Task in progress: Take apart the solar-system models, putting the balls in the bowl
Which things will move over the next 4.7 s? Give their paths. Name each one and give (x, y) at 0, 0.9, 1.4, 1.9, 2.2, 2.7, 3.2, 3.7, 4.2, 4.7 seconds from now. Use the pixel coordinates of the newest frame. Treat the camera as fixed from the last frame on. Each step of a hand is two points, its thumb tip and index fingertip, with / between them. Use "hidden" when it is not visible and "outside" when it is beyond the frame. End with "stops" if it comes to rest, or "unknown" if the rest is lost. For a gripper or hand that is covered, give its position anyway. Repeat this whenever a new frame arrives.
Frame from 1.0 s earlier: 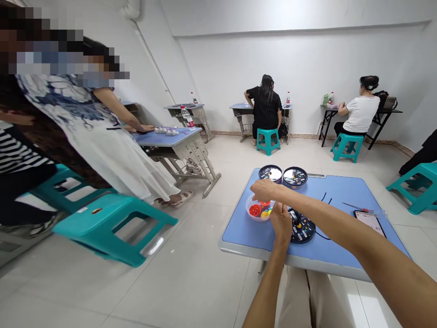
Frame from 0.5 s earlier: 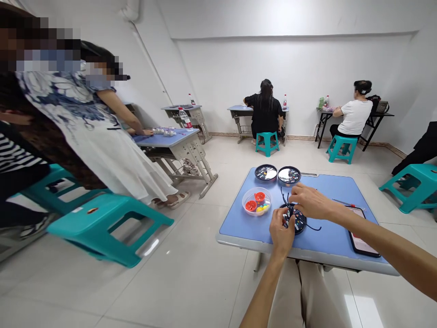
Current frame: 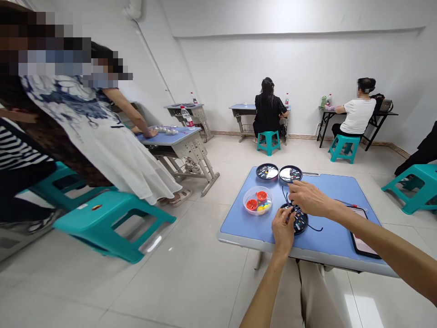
short black plastic arm: hidden hidden (287, 251) (256, 214) (246, 202) hidden hidden hidden hidden hidden
left hand: (293, 212)/(295, 208) (275, 228)/(274, 215) (285, 252)/(283, 247) unknown
right hand: (295, 200)/(295, 205) (270, 227)/(270, 226) (295, 252)/(293, 258) (336, 250)/(331, 254) (275, 206)/(269, 207) (268, 198)/(266, 200) (297, 209)/(294, 210) (296, 202)/(297, 204) (287, 225)/(289, 224) (291, 222)/(287, 226)

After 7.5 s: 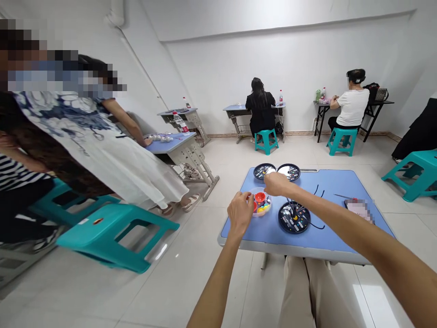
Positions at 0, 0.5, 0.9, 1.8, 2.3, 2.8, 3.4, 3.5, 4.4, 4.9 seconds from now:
thin curved black rod: hidden hidden hidden hidden (313, 237) (309, 250) hidden hidden hidden hidden
left hand: (251, 196)/(253, 196) (296, 213)/(294, 209) (293, 211)/(295, 210) (285, 215)/(285, 207) (297, 252)/(298, 250) unknown

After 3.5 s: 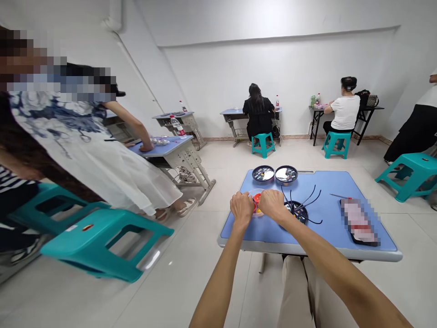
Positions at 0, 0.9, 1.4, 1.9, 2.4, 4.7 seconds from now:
left hand: (249, 196)/(249, 195) (296, 207)/(296, 208) (292, 211)/(295, 206) (292, 212)/(295, 208) (289, 208)/(287, 209) (250, 195)/(250, 195)
right hand: (264, 199)/(264, 200) (298, 205)/(299, 209) (303, 205)/(298, 207) (298, 204)/(297, 207) (290, 211)/(289, 213) unknown

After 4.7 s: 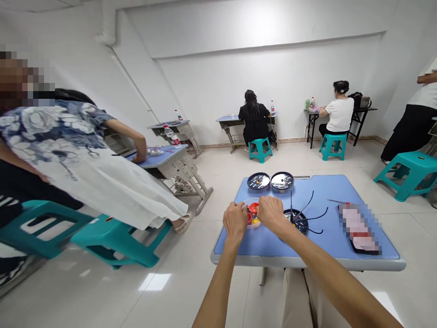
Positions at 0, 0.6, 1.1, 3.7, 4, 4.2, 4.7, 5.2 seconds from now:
left hand: (245, 205)/(245, 204) (289, 221)/(291, 219) (292, 221)/(293, 221) (239, 205)/(241, 206) (243, 204)/(244, 205) (246, 203)/(244, 207) (251, 207)/(252, 208) (290, 220)/(291, 219)

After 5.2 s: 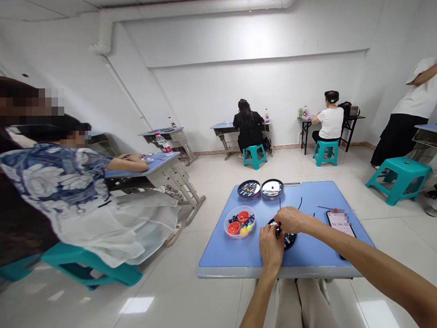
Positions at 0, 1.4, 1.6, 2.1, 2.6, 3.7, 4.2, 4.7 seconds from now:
thin curved black rod: (280, 202) (282, 222) (282, 215) (282, 213) (283, 211) (256, 219) (242, 221) hidden
long black plastic arm: hidden hidden hidden hidden (265, 235) (222, 263) (214, 252) (211, 247)
left hand: (279, 230)/(281, 229) (282, 230)/(283, 233) (282, 232)/(282, 231) (275, 224)/(271, 222) (259, 239)/(264, 235) (218, 275)/(218, 271) (211, 262)/(215, 261) (208, 255)/(213, 253)
right hand: (284, 229)/(281, 227) (285, 221)/(283, 224) (285, 214)/(285, 218) (274, 225)/(277, 230) (303, 218)/(298, 219) (262, 223)/(267, 239) (247, 218)/(250, 212) (248, 220)/(246, 216)

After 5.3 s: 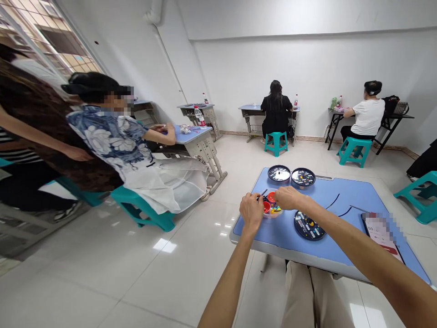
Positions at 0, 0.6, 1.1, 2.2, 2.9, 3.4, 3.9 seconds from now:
long curved black rod: (333, 202) (333, 202) (333, 202) (333, 202) (344, 197) (305, 195) (279, 194)
long black plastic arm: hidden hidden hidden (316, 215) (342, 241) (294, 242) (260, 197)
left hand: (260, 196)/(261, 196) (285, 204)/(285, 205) (309, 221)/(310, 220) (311, 221)/(309, 219) (342, 248)/(345, 245) (292, 248)/(293, 246) (257, 202)/(260, 205)
right hand: (279, 202)/(278, 203) (334, 203)/(330, 207) (320, 217)/(317, 220) (352, 219)/(341, 221) (352, 207)/(347, 219) unknown

